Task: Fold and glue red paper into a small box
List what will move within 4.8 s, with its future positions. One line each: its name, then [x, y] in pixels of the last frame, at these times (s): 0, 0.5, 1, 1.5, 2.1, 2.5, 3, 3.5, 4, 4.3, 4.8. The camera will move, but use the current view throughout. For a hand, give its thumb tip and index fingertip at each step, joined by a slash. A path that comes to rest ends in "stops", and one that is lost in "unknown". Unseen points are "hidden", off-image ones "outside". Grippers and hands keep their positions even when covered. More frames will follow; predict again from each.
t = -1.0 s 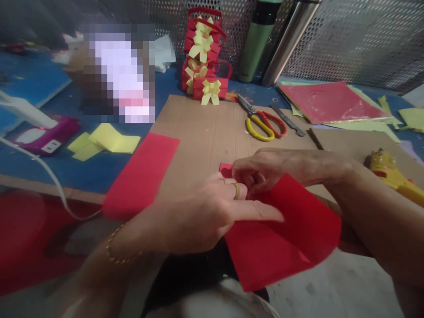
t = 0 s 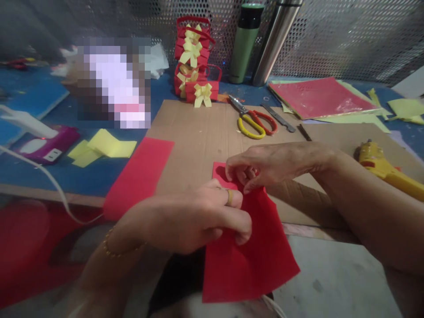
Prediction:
creased red paper sheet: [250, 244] [259, 234] [274, 239] [273, 242] [274, 242] [274, 241] [276, 239] [272, 220] [273, 220] [270, 204] [249, 208]
left hand: [219, 222]/[233, 250] [210, 203]/[206, 216] [200, 206]/[216, 211] [197, 221]/[215, 214] [201, 208]/[213, 214] [202, 205]/[212, 210] [201, 204]/[211, 208] [198, 188]/[224, 178] [208, 188]/[207, 196] [204, 177]/[220, 183] [227, 183]/[209, 176]
right hand: [244, 193]/[237, 188] [238, 194]/[238, 189] [235, 195]/[242, 194] [236, 200]/[239, 194] [231, 199]/[240, 195] [226, 196]/[240, 194] [224, 191]/[236, 190] [222, 190]/[235, 190] [224, 190]/[234, 187] [235, 182]/[234, 184] [235, 181]/[235, 184]

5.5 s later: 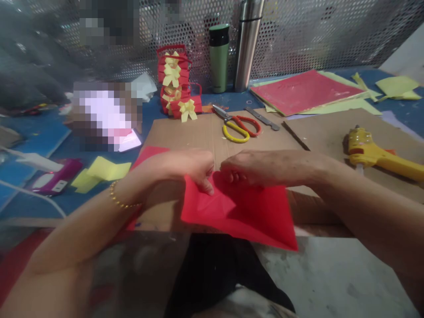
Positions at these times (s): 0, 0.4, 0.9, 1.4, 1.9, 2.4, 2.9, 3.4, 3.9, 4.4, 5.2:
creased red paper sheet: [238, 208] [239, 201] [241, 203] [242, 203] [238, 204] [231, 220] [203, 248] [198, 248] [193, 248] [212, 259] [241, 241]
left hand: [210, 193]/[198, 188] [210, 192]/[194, 186] [212, 194]/[194, 189] [213, 192]/[194, 186] [213, 192]/[204, 178] [218, 194]/[219, 176] [220, 201]/[223, 193] [222, 200]/[219, 195] [222, 199]/[220, 194] [220, 203]/[236, 190] [216, 207]/[232, 191]
right hand: [244, 181]/[231, 187] [236, 184]/[236, 173] [238, 186]/[235, 173] [245, 179]/[237, 173] [235, 190]/[231, 174] [250, 180]/[250, 190] [262, 229]/[241, 222] [253, 238]/[239, 233] [265, 254]/[260, 272] [229, 217]/[226, 233] [248, 219]/[231, 217]

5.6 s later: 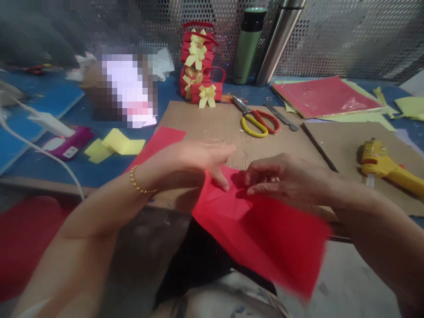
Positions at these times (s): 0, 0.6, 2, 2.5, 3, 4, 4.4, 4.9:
creased red paper sheet: [262, 227] [262, 223] [229, 197] [251, 185] [254, 182] [263, 162] [258, 159] [260, 160]
left hand: [228, 190]/[225, 167] [231, 192]/[226, 171] [249, 168]/[238, 164] [229, 161]/[225, 159] [230, 159]/[228, 157] [233, 142]/[227, 140] [235, 141]/[232, 138] [233, 143]/[235, 141]
right hand: [242, 189]/[246, 192] [244, 190]/[246, 180] [249, 168]/[252, 165] [247, 158]/[249, 159] unknown

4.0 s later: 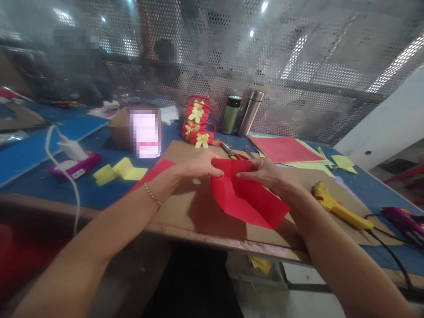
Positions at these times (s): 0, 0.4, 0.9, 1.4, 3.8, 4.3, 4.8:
creased red paper sheet: [245, 193] [241, 191] [243, 192] [246, 193] [245, 186] [244, 186] [241, 185]
left hand: [222, 176]/[218, 174] [224, 176]/[221, 173] [223, 177]/[224, 175] [224, 176]/[228, 173] [222, 174]/[225, 164] stops

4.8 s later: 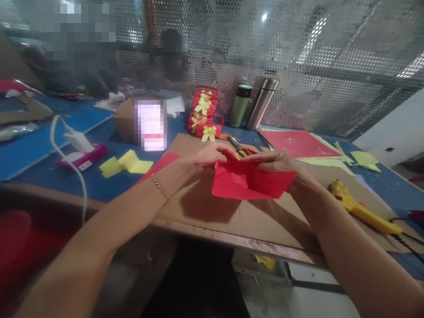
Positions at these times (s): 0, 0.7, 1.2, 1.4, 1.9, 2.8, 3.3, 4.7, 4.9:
creased red paper sheet: [250, 180] [255, 191] [240, 197] [239, 200] [239, 197] [241, 192] [243, 194] [246, 201] [248, 201]
left hand: [225, 165]/[235, 161] [228, 162]/[238, 163] [235, 174]/[240, 168] [233, 175]/[240, 169] [226, 181]/[242, 167] [220, 171]/[227, 171] [232, 173]/[226, 177] [226, 179]/[238, 171] [226, 178]/[238, 171]
right hand: [252, 170]/[241, 162] [247, 169]/[243, 166] [244, 173]/[235, 169] [243, 174]/[233, 170] [244, 173]/[233, 168] [245, 173]/[234, 170] [243, 173]/[233, 172] [238, 177]/[245, 183] [238, 179]/[243, 183]

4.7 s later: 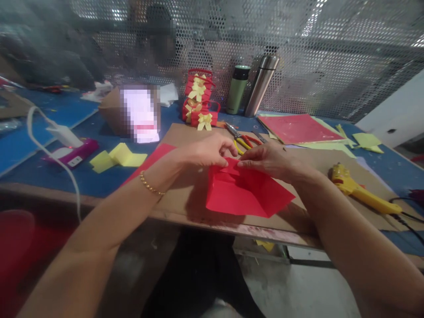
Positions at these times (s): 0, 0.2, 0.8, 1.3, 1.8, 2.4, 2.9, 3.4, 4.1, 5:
creased red paper sheet: [244, 190] [246, 189] [245, 193] [242, 196] [235, 192] [232, 189] [230, 197] [235, 196] [242, 206] [247, 206]
left hand: [222, 168]/[235, 160] [222, 168]/[236, 160] [222, 171]/[235, 169] [231, 170]/[223, 172] [226, 164]/[215, 166] [226, 166]/[216, 169] [228, 169]/[215, 170] [228, 169]/[217, 169] [232, 175]/[221, 175] [222, 183]/[216, 183]
right hand: [235, 166]/[242, 172] [235, 168]/[241, 172] [237, 169]/[242, 172] [236, 170]/[241, 173] [254, 176]/[244, 174] [251, 168]/[240, 173] [237, 169]/[238, 173] [241, 165]/[251, 171] [238, 175]/[241, 181] [242, 179]/[245, 185]

